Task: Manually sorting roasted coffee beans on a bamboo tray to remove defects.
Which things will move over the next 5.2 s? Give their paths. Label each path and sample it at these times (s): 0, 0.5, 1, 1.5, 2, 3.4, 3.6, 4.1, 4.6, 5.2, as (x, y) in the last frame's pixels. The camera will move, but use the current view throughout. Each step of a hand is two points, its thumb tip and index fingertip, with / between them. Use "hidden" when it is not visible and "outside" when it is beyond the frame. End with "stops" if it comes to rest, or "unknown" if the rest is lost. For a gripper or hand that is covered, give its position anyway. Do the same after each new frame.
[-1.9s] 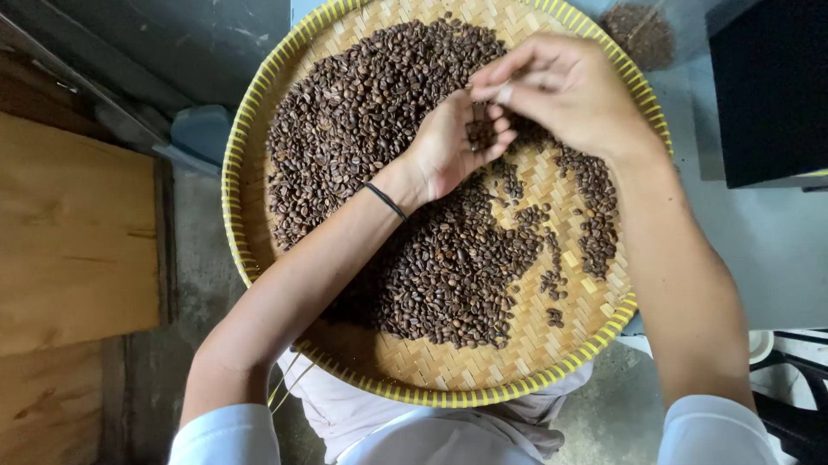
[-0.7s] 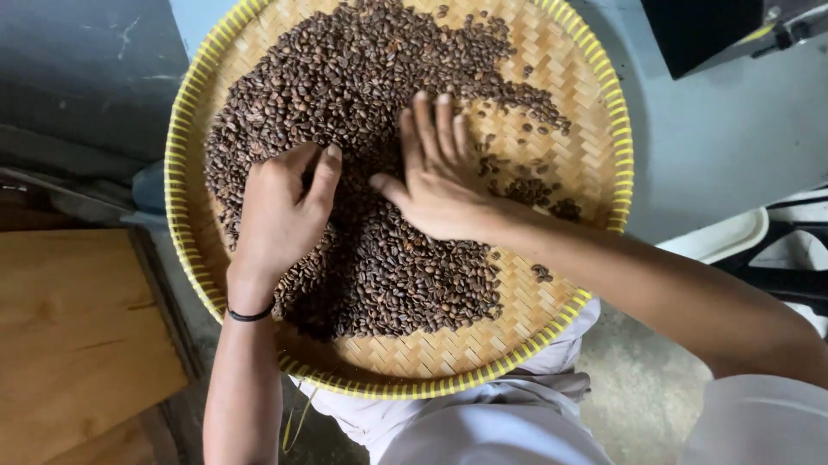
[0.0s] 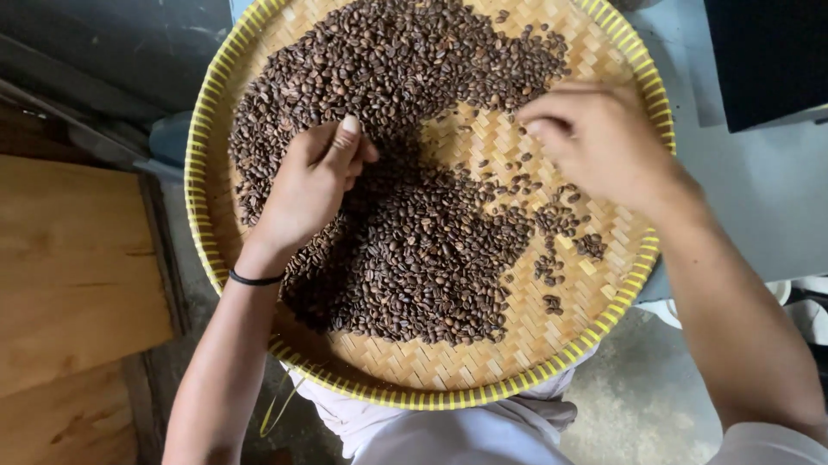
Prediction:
handful of defective coffee beans: hidden hidden (393, 136) (408, 138) (435, 138) hidden hidden hidden hidden hidden
left hand: (353, 122)/(372, 168) (378, 153)/(415, 152) (382, 85)/(417, 110) (390, 81)/(428, 111) (413, 85)/(461, 110) (425, 126)/(447, 130) (436, 121)/(443, 123) (441, 129)/(455, 119) (454, 120)/(455, 132) (460, 132)/(456, 131)
right hand: (539, 123)/(516, 121) (545, 137)/(543, 137) (505, 96)/(489, 89) (501, 106)/(496, 105) (457, 124)/(443, 114) (544, 123)/(531, 109) (534, 127)/(515, 123) (530, 130)/(521, 126) (541, 106)/(518, 85) (538, 104)/(520, 90)

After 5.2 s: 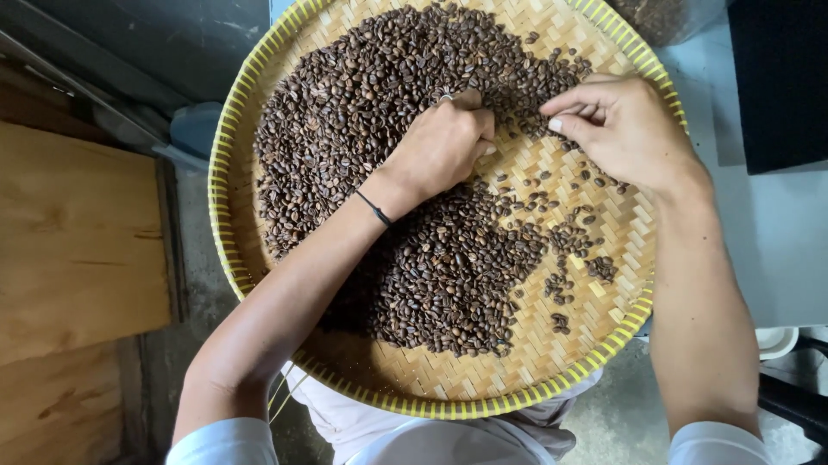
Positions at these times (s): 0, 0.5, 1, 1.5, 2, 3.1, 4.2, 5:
left hand: (479, 143)/(475, 143) (468, 120)/(475, 127) (420, 50)/(423, 54) (451, 84)/(453, 90) (431, 75)/(459, 93) (444, 180)/(454, 176) (429, 94)/(434, 112) (395, 54)/(412, 74)
right hand: (559, 124)/(543, 109) (551, 169)/(534, 169) (549, 183)/(542, 197) (541, 153)/(530, 154) (463, 115)/(431, 104) (507, 134)/(503, 130) (489, 158)/(477, 156) (465, 161)/(456, 163)

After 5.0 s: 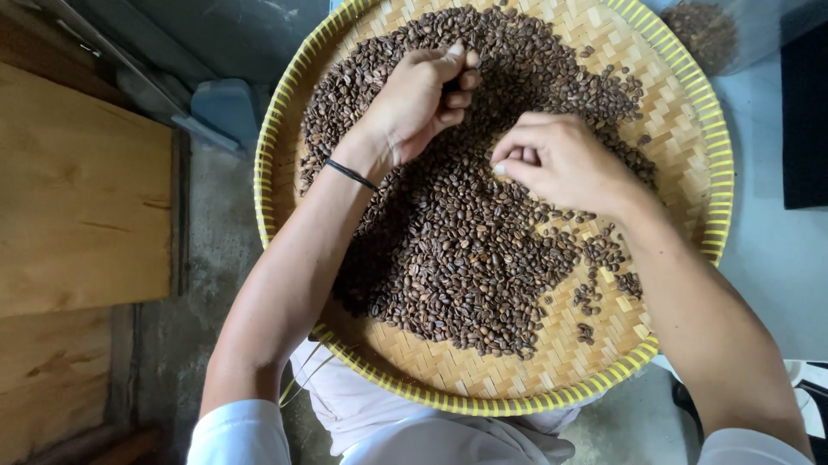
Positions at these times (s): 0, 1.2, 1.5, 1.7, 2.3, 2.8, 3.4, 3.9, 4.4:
handful of defective coffee beans: hidden (444, 90) (444, 95) (444, 99) (456, 109) (452, 109) (502, 106) (538, 123) hidden
left hand: (459, 49)/(474, 71) (446, 49)/(443, 70) (436, 43)/(415, 77) (442, 50)/(440, 76) (448, 70)/(453, 88) (442, 58)/(457, 84) (470, 52)/(532, 58) (501, 74)/(575, 57) (511, 96)/(573, 24)
right hand: (507, 164)/(497, 165) (521, 141)/(511, 136) (501, 173)/(495, 168) (502, 161)/(498, 162) (516, 145)/(513, 146) (504, 160)/(497, 157) (569, 71)/(547, 58) (533, 91)/(505, 91) (487, 122)/(479, 144)

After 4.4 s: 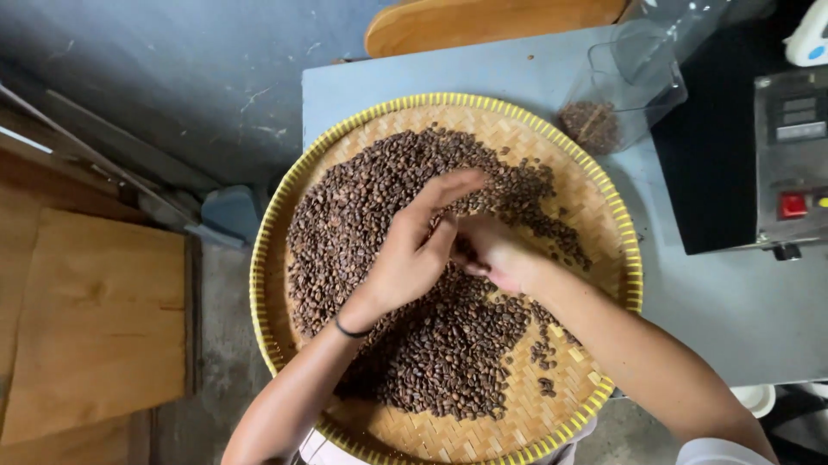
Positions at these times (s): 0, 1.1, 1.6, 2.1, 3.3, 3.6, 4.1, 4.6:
left hand: (450, 218)/(484, 168) (433, 321)/(435, 285) (414, 311)/(417, 277) (421, 310)/(427, 283) (464, 287)/(469, 264) (458, 285)/(463, 270) (452, 273)/(454, 260) (449, 271)/(454, 263)
right hand: (449, 221)/(445, 240) (630, 94)/(601, 90) (507, 169)/(480, 164) (452, 271)/(434, 265) (493, 226)/(482, 224) (488, 238)/(481, 236) (488, 251)/(483, 252) (491, 255)/(486, 256)

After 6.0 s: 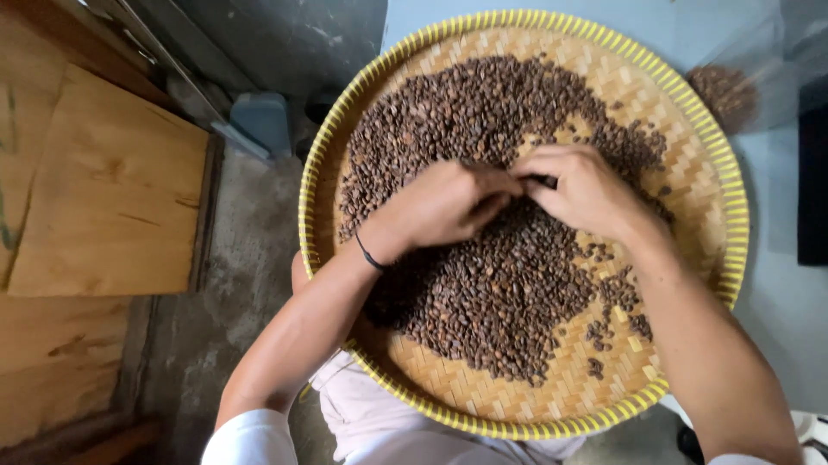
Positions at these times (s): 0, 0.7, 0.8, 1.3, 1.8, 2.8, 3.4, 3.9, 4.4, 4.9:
left hand: (498, 197)/(511, 194) (450, 156)/(466, 143) (453, 158)/(468, 146) (463, 174)/(468, 165) (470, 171)/(472, 165) (469, 157)/(477, 141) (478, 148)/(481, 144) (461, 116)/(461, 113) (445, 121)/(454, 108) (468, 132)/(475, 127)
right hand: (527, 182)/(512, 178) (550, 169)/(529, 159) (551, 166)/(530, 158) (557, 161)/(544, 156) (551, 168)/(544, 164) (514, 159)/(512, 151) (562, 122)/(556, 98) (555, 115)/(546, 111) (550, 125)/(537, 119) (555, 127)/(544, 130)

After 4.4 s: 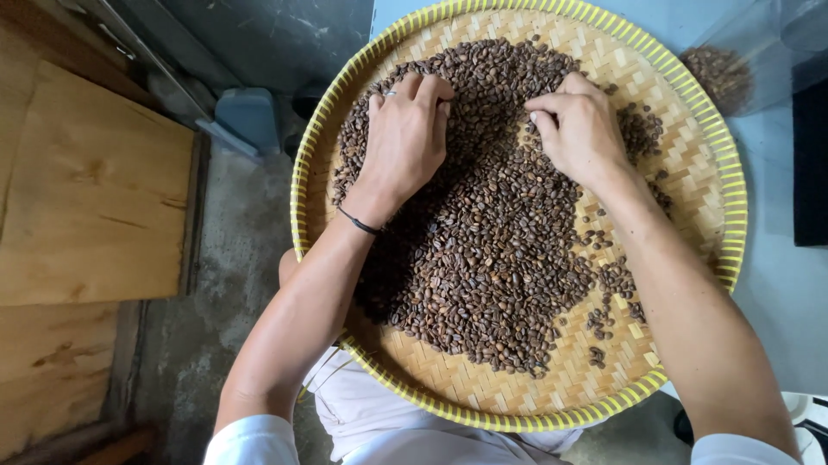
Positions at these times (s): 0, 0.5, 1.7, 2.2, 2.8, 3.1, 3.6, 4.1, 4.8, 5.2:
small handful of defective coffee beans: hidden hidden hidden hidden (457, 147) (444, 146) (474, 160) (465, 155) (454, 147) hidden
left hand: (435, 109)/(444, 94) (459, 119)/(466, 113) (438, 89)/(440, 122) (440, 89)/(452, 121) (461, 105)/(471, 132) (448, 93)/(456, 125) (478, 111)/(513, 143) (446, 100)/(450, 126) (448, 94)/(493, 116) (432, 89)/(430, 117)
right hand: (541, 111)/(528, 106) (546, 113)/(535, 116) (539, 150)/(532, 150) (510, 177)/(503, 170) (529, 126)/(524, 131) (538, 175)/(531, 173) (520, 148)/(505, 134) (504, 185)/(494, 179) (540, 149)/(527, 131) (552, 154)/(537, 146)

